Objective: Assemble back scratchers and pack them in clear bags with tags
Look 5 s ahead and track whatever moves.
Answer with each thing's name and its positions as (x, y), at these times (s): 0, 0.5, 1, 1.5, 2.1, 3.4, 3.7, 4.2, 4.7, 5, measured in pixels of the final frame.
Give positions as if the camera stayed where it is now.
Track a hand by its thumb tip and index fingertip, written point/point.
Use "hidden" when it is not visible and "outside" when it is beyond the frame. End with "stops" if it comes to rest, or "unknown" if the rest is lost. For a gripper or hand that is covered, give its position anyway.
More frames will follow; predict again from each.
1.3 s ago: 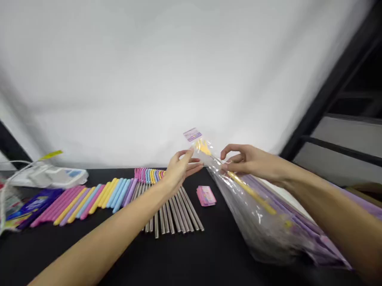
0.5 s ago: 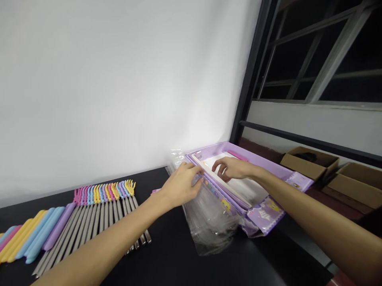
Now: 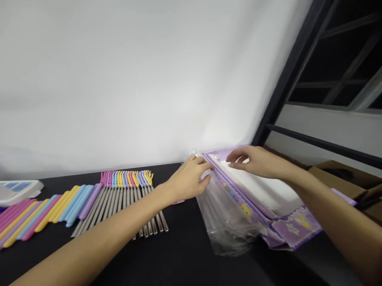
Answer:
telescopic metal rod with yellow claw: (159, 208) (159, 208) (159, 208) (134, 195) (93, 191) (88, 194) (88, 193) (104, 163) (115, 149) (116, 148)
yellow handle grip: hidden hidden hidden hidden hidden (72, 205) (64, 208) (70, 219) (83, 205) (81, 198)
left hand: (210, 175)/(217, 172) (140, 177)/(143, 183) (107, 191)/(113, 192) (73, 194)/(90, 188) (59, 198)/(72, 190) (63, 203)/(78, 188) (64, 199)/(78, 185) (82, 197)/(93, 194) (101, 196)/(94, 188) (106, 181)/(103, 182)
right hand: (228, 165)/(226, 163) (167, 187)/(167, 174) (156, 196)/(152, 190) (134, 183)/(135, 172) (96, 177)/(107, 167) (92, 180)/(103, 167) (91, 180)/(103, 166) (116, 149)/(122, 148) (125, 141)/(135, 139) (125, 143)/(137, 138)

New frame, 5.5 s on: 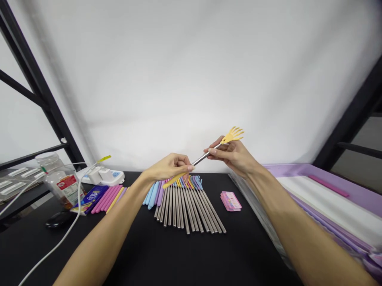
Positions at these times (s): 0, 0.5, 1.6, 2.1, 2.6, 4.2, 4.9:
telescopic metal rod with yellow claw: (214, 149) (220, 149) (210, 170) (208, 171) (201, 170) (226, 172) (219, 166)
yellow handle grip: (176, 177) (183, 165) (184, 170) (186, 172) (180, 169) (159, 164) (134, 160)
left hand: (196, 169)/(188, 174) (198, 164)/(192, 171) (196, 173)/(186, 179) (198, 173)/(198, 180) (189, 172)/(185, 179) (176, 167)/(173, 169) (191, 167)/(190, 165)
right hand: (210, 151)/(211, 149) (222, 142)/(221, 142) (210, 175)/(211, 180) (207, 172)/(208, 179) (201, 172)/(202, 179) unknown

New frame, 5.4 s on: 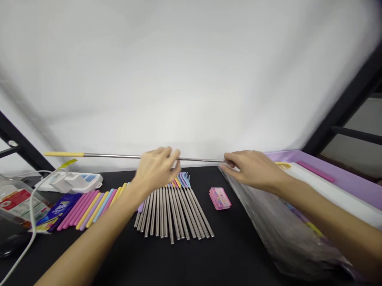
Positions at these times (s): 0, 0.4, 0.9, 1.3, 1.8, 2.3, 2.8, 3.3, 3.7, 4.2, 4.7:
telescopic metal rod with yellow claw: (186, 160) (177, 160) (187, 168) (200, 161) (203, 167) (200, 161) (203, 158) (193, 155) (201, 155) (195, 165) (212, 160)
yellow handle grip: (64, 154) (75, 154) (102, 173) (133, 166) (178, 169) (147, 156) (119, 156) (87, 155) (87, 156) (121, 168) (153, 162)
left hand: (174, 160)/(172, 157) (184, 163)/(185, 156) (179, 168)/(179, 164) (155, 163)/(153, 160) (185, 170)/(186, 167) (151, 158)/(157, 161) (153, 159)/(157, 159) (137, 155)/(133, 154) (136, 153)/(133, 155) (175, 167)/(181, 151) (156, 167)/(153, 166)
right hand: (226, 166)/(240, 170) (220, 167)/(239, 172) (223, 169)/(238, 172) (233, 160)/(251, 162) (201, 168)/(214, 175) (212, 166)/(221, 173) (209, 161)/(218, 168) (233, 162)/(256, 165) (248, 158)/(266, 164) (223, 166)/(238, 172) (231, 162)/(246, 167)

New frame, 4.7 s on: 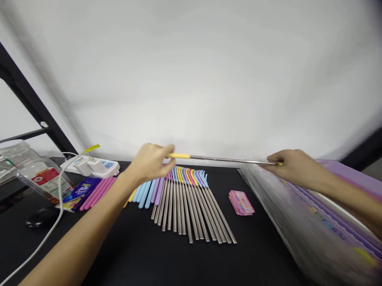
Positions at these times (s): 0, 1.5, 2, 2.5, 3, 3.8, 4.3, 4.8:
telescopic metal rod with yellow claw: (239, 160) (231, 158) (228, 161) (224, 162) (229, 154) (229, 173) (231, 168) (244, 175)
yellow handle grip: (174, 155) (158, 148) (179, 151) (174, 154) (131, 139) (171, 155) (204, 168) (217, 173)
left hand: (177, 161)/(173, 160) (165, 151)/(162, 153) (205, 162)/(203, 163) (194, 161)/(203, 159) (146, 144)/(147, 147) (225, 176)/(214, 187) (216, 170)/(206, 180) (220, 173)/(220, 171)
right hand: (258, 165)/(277, 173) (264, 164)/(280, 175) (231, 166)/(243, 177) (228, 164)/(240, 174) (281, 168)/(300, 180) (236, 173)/(235, 175) (237, 168)/(237, 166) (248, 181)/(247, 171)

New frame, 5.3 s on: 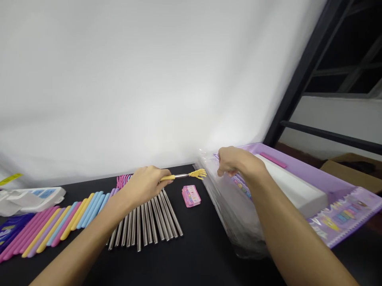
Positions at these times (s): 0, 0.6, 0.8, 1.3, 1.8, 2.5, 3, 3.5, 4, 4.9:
telescopic metal rod with yellow claw: (190, 174) (187, 172) (186, 172) (188, 174) (185, 178) (170, 172) (165, 173) (164, 163) (167, 161) (169, 157)
yellow handle grip: (165, 178) (159, 176) (157, 176) (160, 177) (154, 180) (142, 176) (136, 177) (137, 175) (142, 176) (147, 173)
clear plastic bag: hidden hidden hidden (225, 189) (217, 174) (175, 151) (179, 143) (187, 148) (184, 146) (189, 148)
left hand: (171, 179)/(169, 181) (167, 178)/(165, 181) (166, 177)/(163, 181) (169, 179)/(165, 182) (164, 184)/(166, 184) (151, 178)/(156, 175) (143, 179)/(151, 175) (146, 175)/(152, 170) (149, 177)/(156, 173) (154, 173)/(158, 168)
right hand: (221, 176)/(223, 171) (227, 171)/(224, 171) (219, 175)/(220, 171) (223, 175)/(220, 171) (209, 158)/(206, 157) (178, 166)/(182, 161) (181, 150)/(186, 145) (182, 144)/(187, 147) (180, 139)/(185, 143) (180, 139)/(185, 142)

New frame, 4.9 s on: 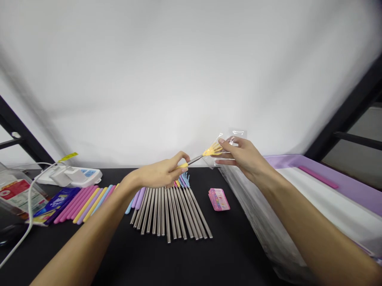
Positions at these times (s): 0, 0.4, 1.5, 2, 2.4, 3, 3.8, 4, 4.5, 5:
telescopic metal rod with yellow claw: (204, 155) (207, 146) (225, 138) (223, 132) (215, 136) (212, 138) (186, 175) (190, 179) (193, 201) (197, 204)
yellow handle grip: (180, 168) (185, 165) (199, 160) (206, 160) (202, 166) (201, 169) (206, 222) (213, 227) (202, 255) (206, 257)
clear plastic bag: (224, 149) (212, 146) (220, 145) (216, 150) (211, 149) (208, 151) (200, 208) (206, 211) (197, 225) (201, 228)
left hand: (189, 169)/(190, 165) (196, 165)/(197, 155) (196, 175)/(198, 170) (201, 175)/(196, 176) (201, 174)/(193, 173) (202, 183)/(195, 179) (186, 151)/(180, 142) (188, 158)/(179, 139) (196, 177)/(190, 154) (201, 181)/(193, 167)
right hand: (217, 139)/(219, 142) (206, 144)/(204, 149) (210, 146)/(209, 150) (207, 148)/(207, 150) (202, 154)/(201, 157) (200, 157)/(200, 159) (194, 210)/(199, 211) (202, 216)/(205, 215) (228, 213)/(219, 187) (231, 214)/(220, 190)

